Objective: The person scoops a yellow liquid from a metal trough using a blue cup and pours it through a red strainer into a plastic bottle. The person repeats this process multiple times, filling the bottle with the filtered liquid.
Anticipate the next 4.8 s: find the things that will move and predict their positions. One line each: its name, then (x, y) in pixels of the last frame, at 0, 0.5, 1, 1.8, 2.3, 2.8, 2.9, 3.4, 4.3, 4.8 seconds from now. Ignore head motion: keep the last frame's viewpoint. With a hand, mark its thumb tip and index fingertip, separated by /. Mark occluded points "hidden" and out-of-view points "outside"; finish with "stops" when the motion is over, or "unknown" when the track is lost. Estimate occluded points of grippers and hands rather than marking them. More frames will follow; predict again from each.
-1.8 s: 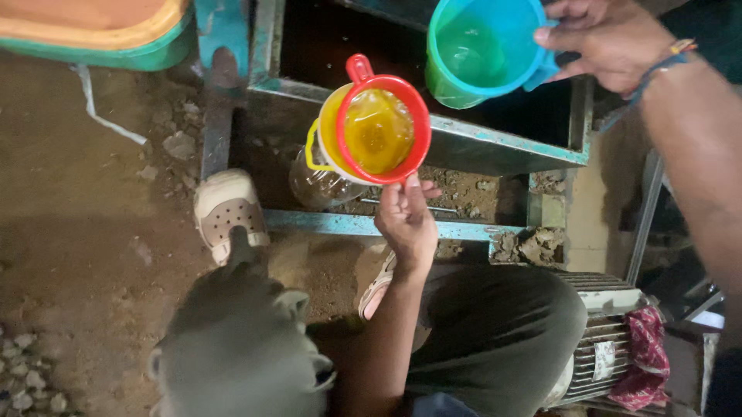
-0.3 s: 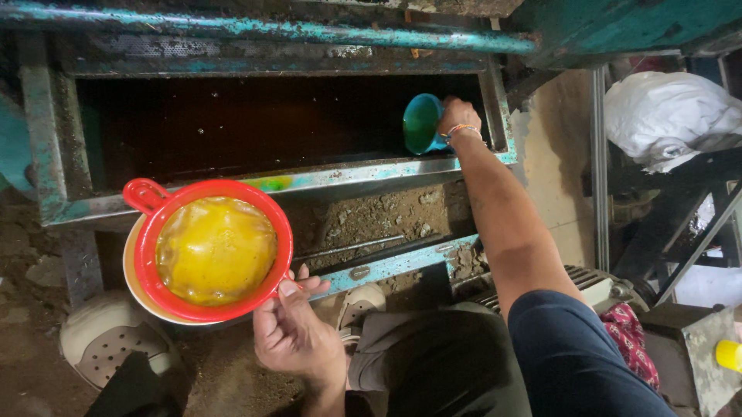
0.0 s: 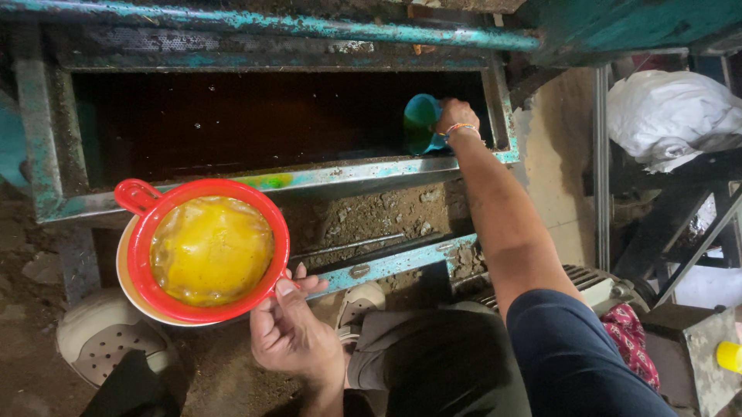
blue plastic cup: (424, 124) (424, 125) (424, 126) (416, 127) (413, 130) (415, 131) (413, 131) (372, 111) (313, 87) (296, 117)
red strainer: (209, 250) (211, 250) (215, 249) (211, 251) (211, 251) (209, 252) (208, 253) (226, 244) (252, 231) (259, 227)
left hand: (285, 281)/(284, 272) (285, 282)/(286, 272) (290, 282)/(287, 269) (287, 282)/(286, 270) (288, 281)/(284, 268) (285, 282)/(284, 270) (284, 284)/(283, 271) (298, 281)/(295, 268) (308, 273)/(304, 265) (313, 269)/(315, 262)
right hand: (431, 128)/(439, 105) (430, 131)/(438, 112) (434, 133)/(443, 116) (432, 133)/(441, 120) (428, 137)/(444, 126) (435, 136)/(446, 129) (434, 135)/(443, 126) (404, 105)/(404, 95) (363, 72)/(345, 43) (341, 77)/(299, 36)

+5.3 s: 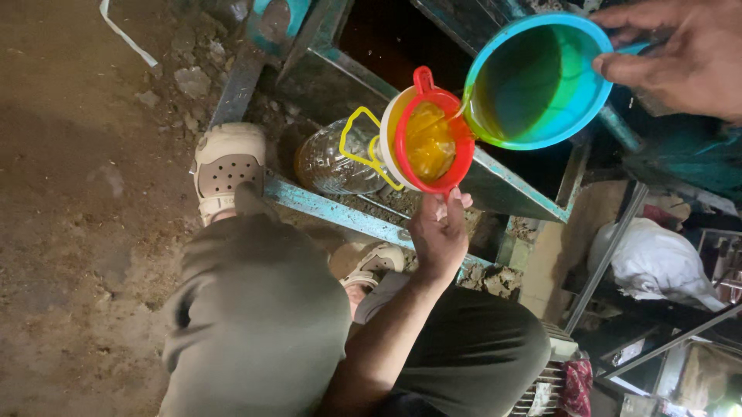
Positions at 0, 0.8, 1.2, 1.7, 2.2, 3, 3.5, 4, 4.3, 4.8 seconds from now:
blue plastic cup: (538, 81) (530, 83) (522, 81) (518, 78) (515, 73) (512, 74) (506, 83) (538, 81) (556, 85) (550, 90)
right hand: (601, 65)/(598, 27) (590, 70)/(583, 28) (580, 78)/(574, 29) (574, 86)/(568, 35) (563, 102)/(553, 50) (551, 150)/(512, 106) (527, 177)/(500, 129) (601, 78)/(604, 41) (621, 72)/(619, 29) (609, 82)/(614, 39)

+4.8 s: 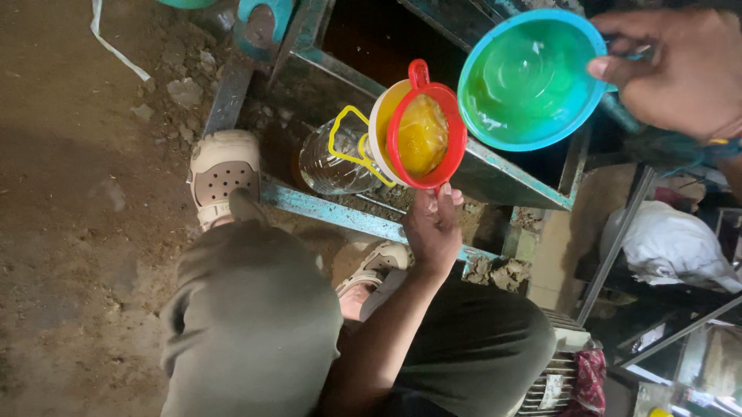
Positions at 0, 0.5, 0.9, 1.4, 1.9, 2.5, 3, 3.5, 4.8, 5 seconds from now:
blue plastic cup: (532, 80) (510, 105) (513, 143) (505, 146) (504, 146) (499, 146) (496, 147) (496, 147) (497, 107) (485, 91)
red strainer: (425, 136) (410, 133) (411, 126) (409, 121) (410, 120) (410, 118) (412, 118) (412, 119) (416, 126) (417, 126)
left hand: (447, 188)/(448, 185) (441, 186)/(439, 176) (448, 179)/(444, 170) (446, 174)/(444, 170) (447, 171)/(445, 170) (447, 170)/(443, 170) (450, 171)/(446, 170) (449, 170)/(446, 171) (453, 177)/(453, 169) (451, 177)/(452, 170)
right hand: (590, 67)/(592, 24) (544, 112)/(552, 100) (535, 147)/(539, 144) (522, 150)/(529, 147) (508, 156)/(524, 148) (504, 153)/(521, 148) (504, 155)/(521, 150) (505, 155)/(520, 150) (523, 118)/(524, 113) (517, 107)/(517, 99)

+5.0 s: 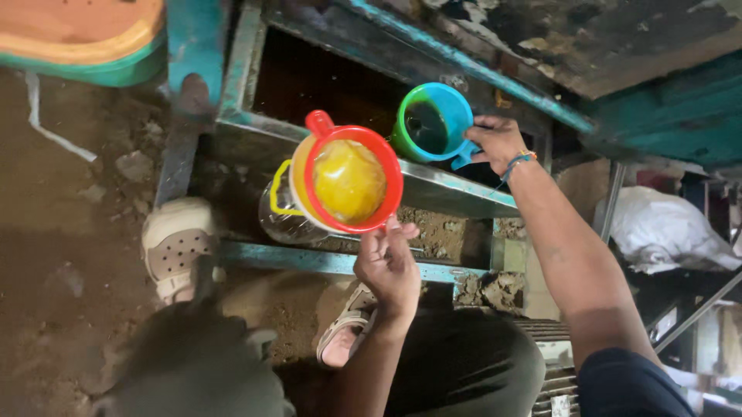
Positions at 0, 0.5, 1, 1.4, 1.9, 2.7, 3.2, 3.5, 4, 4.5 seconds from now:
blue plastic cup: (434, 123) (434, 104) (448, 112) (440, 125) (437, 126) (420, 128) (402, 130) (390, 133) (381, 131) (374, 132)
right hand: (466, 134)/(466, 126) (474, 110)/(470, 93) (500, 92)/(489, 63) (487, 102)/(473, 65) (480, 104)/(469, 67) (460, 113)/(447, 71) (443, 122)/(429, 83) (437, 135)/(414, 95) (433, 150)/(402, 113) (421, 181)/(390, 153)

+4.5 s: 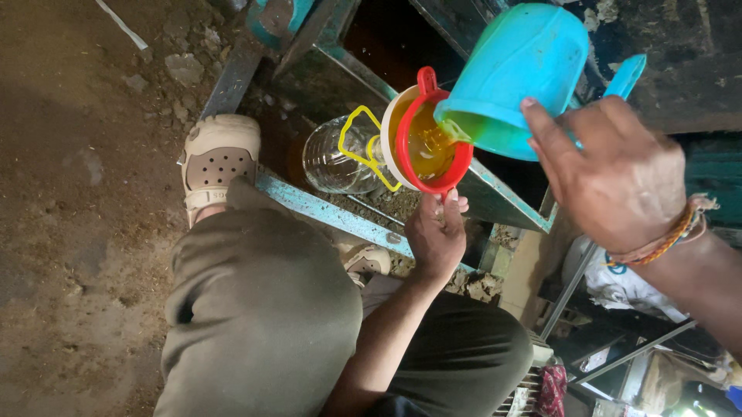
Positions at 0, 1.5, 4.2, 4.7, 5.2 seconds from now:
blue plastic cup: (515, 81) (536, 93) (572, 155) (570, 159) (563, 149)
right hand: (540, 145)/(527, 106) (591, 88)/(605, 47) (560, 178)/(551, 172) (557, 182)/(548, 178) (551, 175)/(543, 177)

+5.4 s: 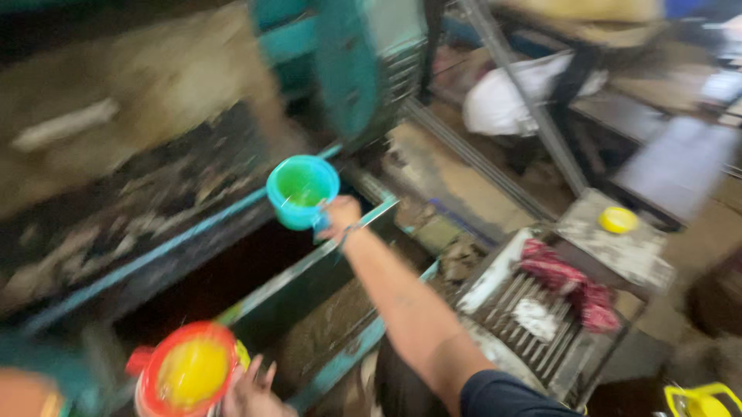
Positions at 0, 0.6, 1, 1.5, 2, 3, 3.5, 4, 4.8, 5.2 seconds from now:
blue plastic cup: (303, 191) (320, 180) (323, 179) (325, 178) (331, 193) (348, 222) (348, 226) (347, 227) (352, 225) (354, 226)
red strainer: (191, 372) (199, 356) (202, 350) (204, 342) (202, 352) (196, 358) stops
left hand: (250, 345)/(250, 337) (241, 360)/(247, 353) (244, 357)/(252, 352) (245, 353)/(253, 349) (246, 361)/(249, 353) (242, 353)/(242, 349) stops
right hand: (319, 200)/(320, 202) (341, 190)/(339, 191) (347, 183)/(342, 184) (349, 182)/(344, 184) (359, 214)/(352, 197) (356, 218)/(358, 204) (357, 222)/(353, 210) (354, 228)/(352, 211) (360, 224)/(362, 211) (363, 224)/(365, 213)

